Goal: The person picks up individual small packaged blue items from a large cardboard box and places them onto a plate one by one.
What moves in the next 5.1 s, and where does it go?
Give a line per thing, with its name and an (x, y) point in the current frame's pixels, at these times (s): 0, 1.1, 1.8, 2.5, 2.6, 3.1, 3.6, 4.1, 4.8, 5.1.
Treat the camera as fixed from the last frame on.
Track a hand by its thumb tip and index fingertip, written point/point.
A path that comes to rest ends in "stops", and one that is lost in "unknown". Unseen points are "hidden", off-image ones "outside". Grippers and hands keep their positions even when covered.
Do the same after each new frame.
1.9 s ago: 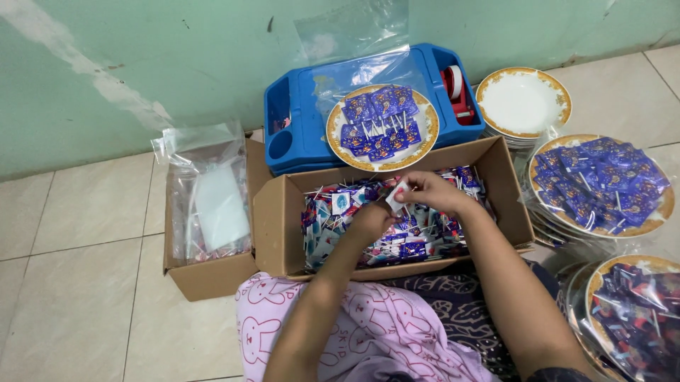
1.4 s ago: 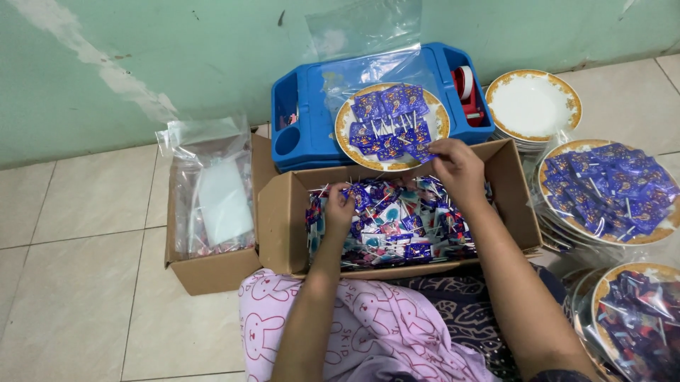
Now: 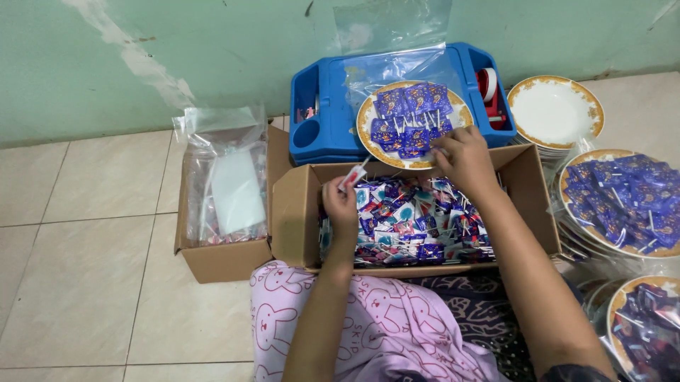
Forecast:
blue-wrapped lollipop: (437, 146) (443, 131) stops
blue-wrapped lollipop: (354, 176) (382, 132) (376, 130) (376, 130) (376, 130) (376, 130) (376, 130) hidden hidden hidden
blue-wrapped lollipop: hidden hidden hidden hidden hidden (384, 201) (363, 199) (393, 142) (400, 129) (402, 140)
left hand: (351, 184)/(348, 180) (403, 148)/(409, 143) (375, 182)/(382, 177) (386, 210)/(389, 205) (393, 212)/(397, 198) (388, 205)/(388, 194) (371, 192)/(366, 191) (407, 160)/(411, 154) (412, 146)/(417, 142) (401, 146)/(410, 136)
right hand: (433, 153)/(433, 146) (470, 177)/(472, 175) (458, 192)/(457, 189) (414, 214)/(421, 211) (408, 215)/(416, 212) (436, 216)/(435, 210) (427, 216)/(426, 206) (428, 218)/(425, 208) (427, 214)/(423, 207) (427, 212)/(423, 201)

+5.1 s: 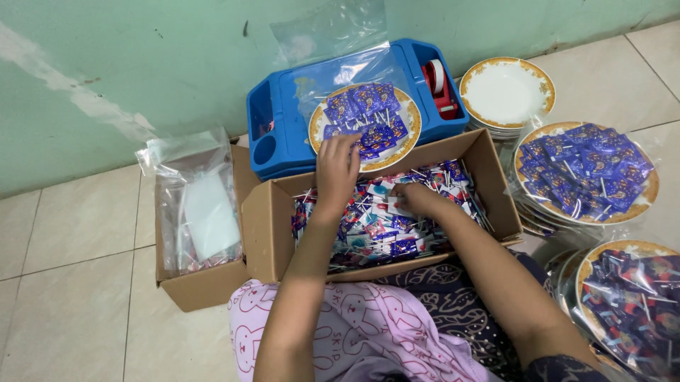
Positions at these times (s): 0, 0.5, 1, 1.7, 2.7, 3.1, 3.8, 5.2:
blue-wrapped lollipop: hidden (413, 185) (405, 186) (386, 176) (360, 136) stops
blue-wrapped lollipop: hidden hidden hidden (324, 196) (328, 190) (329, 190) (332, 190) (404, 134)
left hand: (354, 147)/(361, 135) (347, 198)/(352, 193) (390, 205)/(392, 203) (330, 200)/(324, 182) (335, 196)/(320, 181) (336, 196)/(320, 181) (335, 190)/(324, 181) (344, 194)/(342, 185)
right hand: (399, 206)/(394, 196) (416, 186)/(414, 175) (408, 187)/(404, 176) (395, 176)/(394, 169) (363, 138)/(361, 137) (375, 126)/(383, 124) (363, 132)/(370, 111) (412, 137)/(414, 140)

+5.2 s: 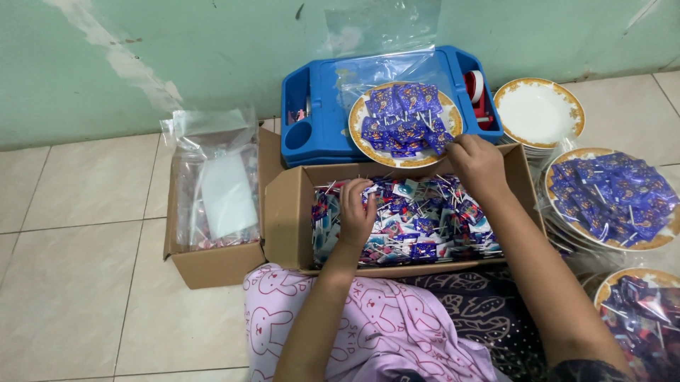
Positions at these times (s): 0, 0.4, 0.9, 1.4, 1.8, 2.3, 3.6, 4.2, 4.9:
left hand: (371, 193)/(372, 184) (369, 193)/(373, 184) (375, 204)/(380, 196) (375, 222)/(377, 218) (373, 225)/(378, 220) (361, 212)/(365, 206) (349, 195)/(348, 190) (363, 207)/(369, 204) (412, 252)/(420, 243)
right hand: (448, 145)/(450, 149) (431, 149)/(435, 145) (479, 150)/(476, 146) (431, 214)/(424, 212) (422, 230)/(419, 220) (434, 199)/(434, 191) (422, 222)/(415, 204) (421, 203)/(420, 198) (427, 205)/(425, 201)

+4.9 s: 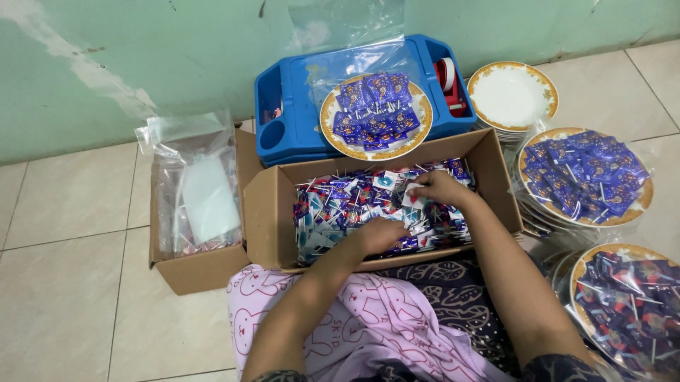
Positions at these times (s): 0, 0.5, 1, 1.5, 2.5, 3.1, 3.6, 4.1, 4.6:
blue-wrapped lollipop: (412, 193) (396, 191) (383, 136) (376, 126) (378, 136) stops
blue-wrapped lollipop: hidden (375, 203) (367, 183) (368, 183) (363, 193) hidden hidden hidden hidden
blue-wrapped lollipop: hidden hidden hidden hidden hidden (399, 239) (405, 186) (438, 146) (424, 143)
left hand: (400, 244)/(408, 234) (385, 208)/(383, 203) (366, 188)/(369, 180) (362, 191)/(368, 180) (356, 200)/(360, 189) (366, 211)/(367, 198) (346, 185)/(338, 180) (346, 194)/(354, 179) (353, 187)/(350, 183)
right hand: (410, 196)/(409, 192) (406, 184)/(400, 174) (379, 148)/(376, 148) (365, 142)/(366, 137) (405, 196)/(402, 188) (399, 244)/(397, 237) (407, 191)/(398, 161) (451, 151)/(437, 143) (433, 150)/(428, 144)

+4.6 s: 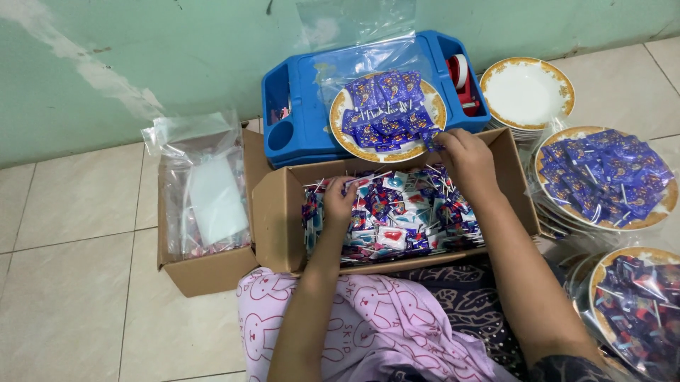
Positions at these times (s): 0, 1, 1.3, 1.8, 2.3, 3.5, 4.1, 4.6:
blue-wrapped lollipop: (430, 139) (422, 129) stops
blue-wrapped lollipop: (354, 185) (354, 195) (381, 176) (401, 148) (402, 141) (395, 138) stops
blue-wrapped lollipop with red candy: (391, 237) (391, 237) (391, 237) (391, 237) (391, 237) (391, 237) (382, 205) (338, 174)
left hand: (358, 183)/(356, 180) (355, 187)/(360, 182) (370, 183)/(373, 177) (405, 162)/(409, 156) (405, 155)/(411, 149) (363, 203)/(367, 201) (385, 211)/(378, 202) (339, 178)/(324, 170)
right hand: (440, 146)/(435, 140) (422, 145)/(426, 130) (425, 147)/(428, 132) (425, 149)/(427, 137) (423, 149)/(426, 137) (408, 199)/(404, 196) (414, 192)/(407, 186) (402, 215)/(390, 186)

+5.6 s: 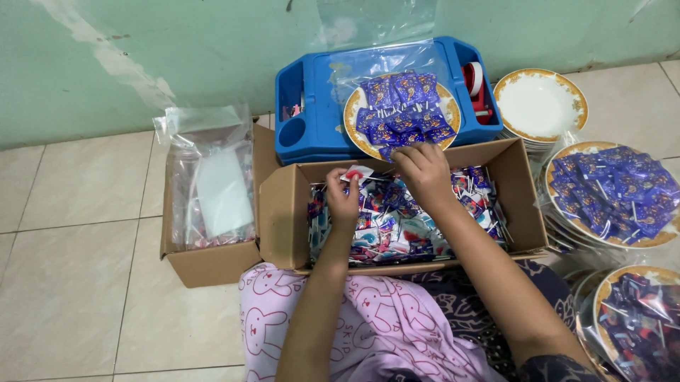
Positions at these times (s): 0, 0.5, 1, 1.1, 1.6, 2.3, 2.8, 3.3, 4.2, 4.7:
blue-wrapped lollipop with red candy: (357, 174) (356, 175) (357, 175) (364, 177) (374, 192) (395, 141) (394, 122) stops
blue-wrapped lollipop: (392, 152) (389, 143) (382, 141) stops
left hand: (355, 177)/(344, 172) (355, 177)/(345, 172) (357, 178)/(349, 169) (361, 176)/(362, 161) (379, 191)/(383, 172) (361, 178)/(365, 164) (360, 176)/(364, 164) (371, 192)/(376, 186) (359, 203)/(363, 192) (344, 194)/(348, 185)
right hand: (395, 157)/(392, 156) (384, 160)/(387, 153) (378, 163)/(384, 146) (388, 166)/(386, 159) (386, 192)/(382, 184) (379, 152)/(378, 147) (377, 142)/(379, 142) (468, 168)/(469, 171) (411, 214)/(406, 200) (431, 194)/(428, 186)

